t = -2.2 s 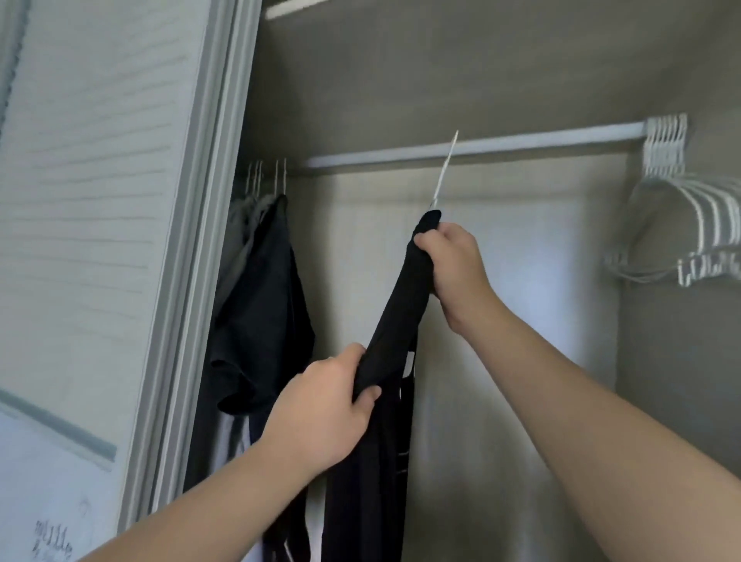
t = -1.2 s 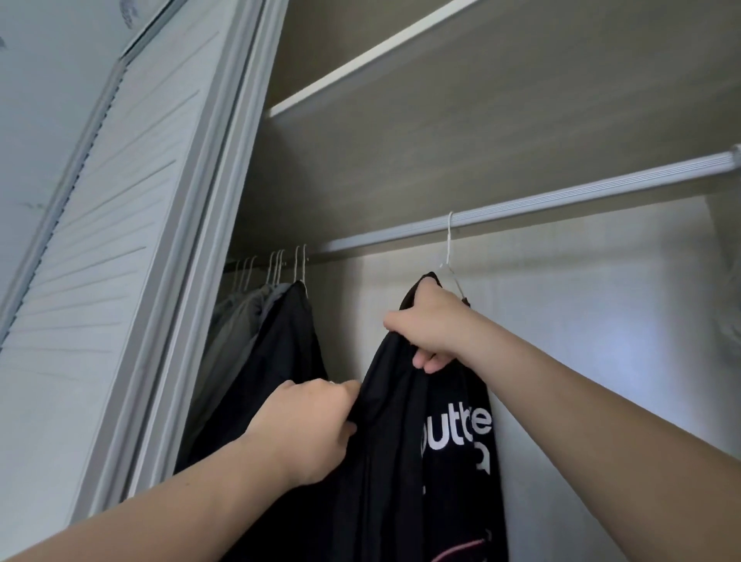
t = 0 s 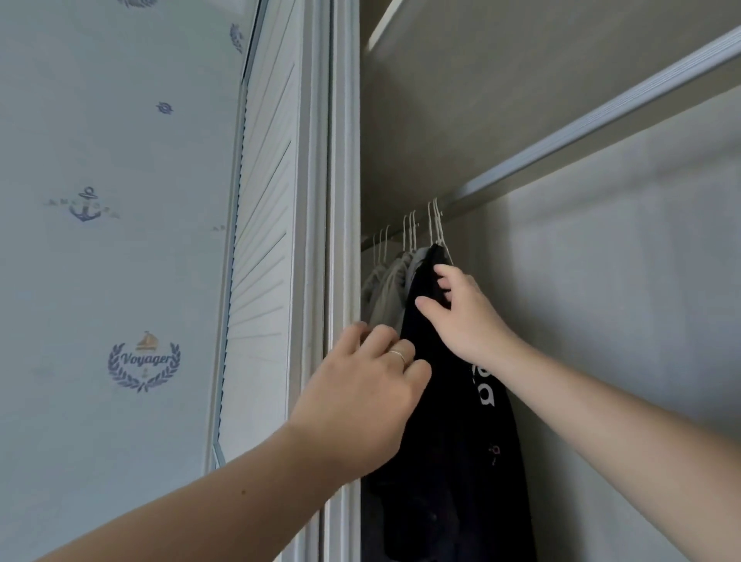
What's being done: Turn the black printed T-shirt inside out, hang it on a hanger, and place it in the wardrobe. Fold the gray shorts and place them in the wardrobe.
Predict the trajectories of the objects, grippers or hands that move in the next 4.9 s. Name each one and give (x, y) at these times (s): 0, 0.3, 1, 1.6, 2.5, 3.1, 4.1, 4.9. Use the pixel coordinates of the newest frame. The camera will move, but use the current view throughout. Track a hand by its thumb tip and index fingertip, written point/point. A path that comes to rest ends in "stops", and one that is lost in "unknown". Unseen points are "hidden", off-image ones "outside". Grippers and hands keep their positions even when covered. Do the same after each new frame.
black printed T-shirt: (461, 423) (465, 486) hidden hidden hidden hidden hidden hidden
white wire hanger: (442, 241) (433, 226) hidden hidden hidden hidden hidden hidden
left hand: (390, 391)/(395, 389) (268, 446)/(275, 393) unknown
right hand: (419, 295)/(434, 264) (316, 303)/(333, 226) unknown

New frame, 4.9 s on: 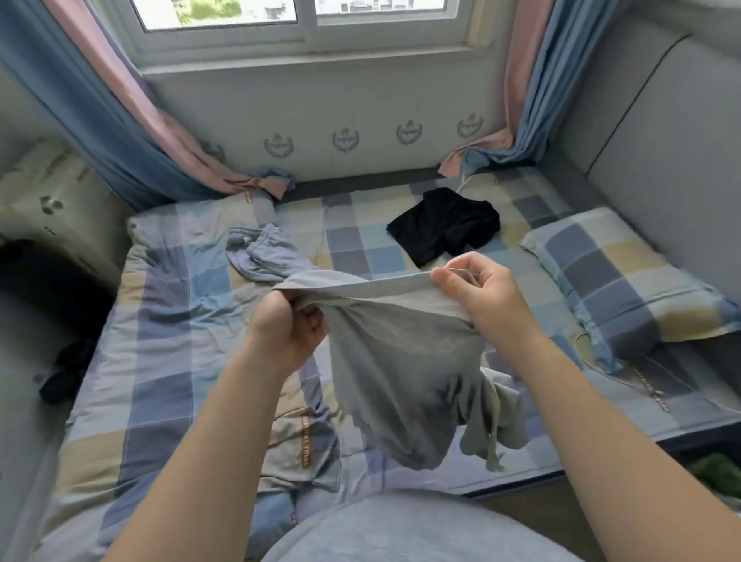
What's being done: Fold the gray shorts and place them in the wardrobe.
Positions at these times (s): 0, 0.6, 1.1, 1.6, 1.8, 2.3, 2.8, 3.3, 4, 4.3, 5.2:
gray drawstring shorts: (408, 365) (399, 318) (456, 337) (400, 334) (398, 312) (446, 321) (392, 345) (440, 365) (410, 395) (401, 386) (410, 381)
left hand: (311, 289)/(328, 275) (412, 263)/(412, 236) (423, 324)/(416, 331) (408, 251)/(420, 264) (411, 225)/(418, 244) (426, 295)/(412, 292) (400, 268)/(409, 279) (413, 305)/(388, 319) (267, 384)/(271, 398) (260, 385)/(271, 389) (300, 352)/(302, 347)
right hand: (432, 269)/(443, 282) (439, 280)/(429, 289) (494, 206)/(480, 223) (422, 314)/(420, 282) (415, 304)/(408, 304) (459, 247)/(450, 244) (410, 327)/(404, 322) (449, 304)/(461, 299) (544, 350)/(535, 347) (527, 338)/(516, 330) (515, 317)/(514, 316)

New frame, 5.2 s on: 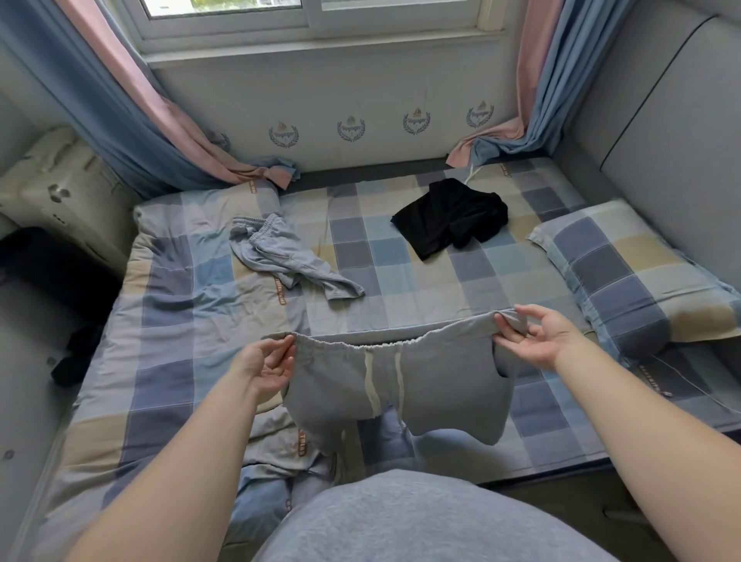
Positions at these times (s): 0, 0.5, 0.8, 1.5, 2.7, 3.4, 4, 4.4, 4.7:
gray drawstring shorts: (399, 377) (389, 353) (388, 343) (398, 354) (385, 334) (384, 384) (385, 451) (389, 438) (388, 435)
left hand: (287, 345)/(290, 340) (266, 314)/(272, 330) (289, 298)/(303, 310) (426, 326)/(397, 289) (332, 290)/(342, 270) (348, 418)/(355, 406) (358, 543)/(360, 528) (359, 426)/(361, 424) (360, 410)/(347, 403)
right hand: (509, 315)/(508, 313) (513, 299)/(522, 307) (492, 280)/(501, 286) (414, 288)/(394, 280) (411, 293)/(410, 272) (420, 422)/(420, 412) (421, 527)/(423, 523) (408, 425)/(414, 420) (408, 398)/(423, 392)

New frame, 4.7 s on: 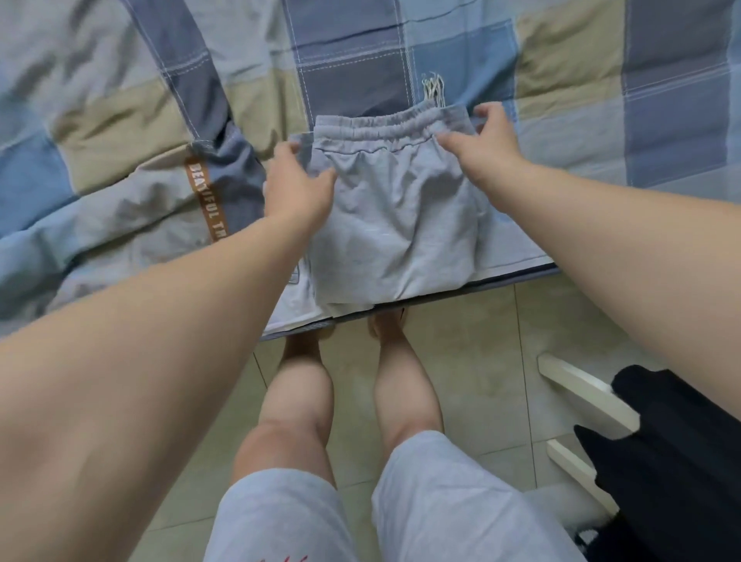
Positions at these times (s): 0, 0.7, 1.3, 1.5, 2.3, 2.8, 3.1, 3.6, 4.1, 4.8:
gray drawstring shorts: (391, 211) (385, 221) (384, 386) (401, 549) outside outside outside outside outside outside
left hand: (330, 164)/(298, 148) (345, 228)/(323, 233) (259, 361)/(257, 360) (214, 480)/(226, 438) unknown
right hand: (438, 130)/(470, 112) (408, 220)/(423, 218) (478, 366)/(493, 335) outside/(578, 532) unknown

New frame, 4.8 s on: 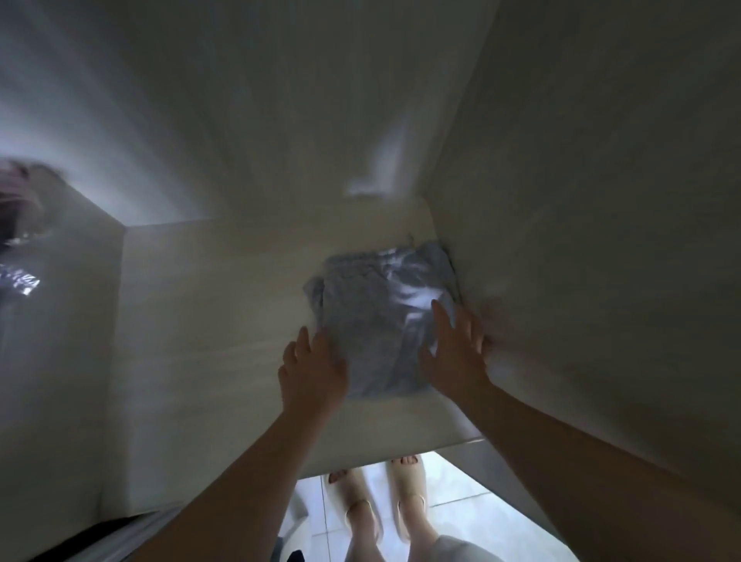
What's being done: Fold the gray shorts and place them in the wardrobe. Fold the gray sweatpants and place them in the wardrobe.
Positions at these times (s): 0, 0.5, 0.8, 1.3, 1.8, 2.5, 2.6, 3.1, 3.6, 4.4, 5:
gray drawstring shorts: (384, 319) (385, 285) (379, 240) (378, 247) (381, 250) (381, 250) (381, 250) hidden hidden hidden hidden
left hand: (339, 361)/(322, 330) (371, 336)/(357, 304) (368, 286)/(354, 259) (346, 315)/(331, 280) (328, 447)/(289, 398) outside outside outside unknown
right hand: (419, 346)/(436, 300) (398, 337)/(410, 306) (393, 286)/(405, 258) (397, 306)/(405, 273) (402, 416)/(405, 359) outside outside outside unknown

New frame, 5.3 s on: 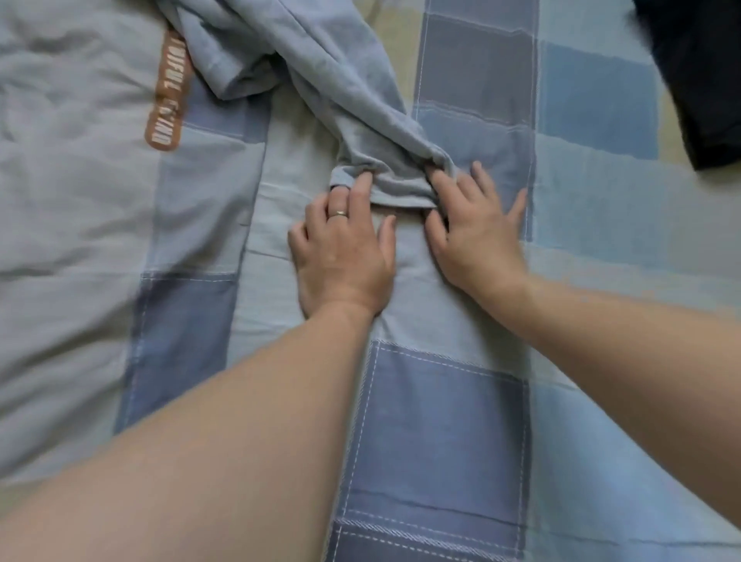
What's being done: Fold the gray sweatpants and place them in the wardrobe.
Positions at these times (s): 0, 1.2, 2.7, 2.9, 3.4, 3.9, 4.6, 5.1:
gray sweatpants: (318, 70) outside hidden hidden hidden hidden hidden hidden
left hand: (387, 219)/(358, 175) outside unknown

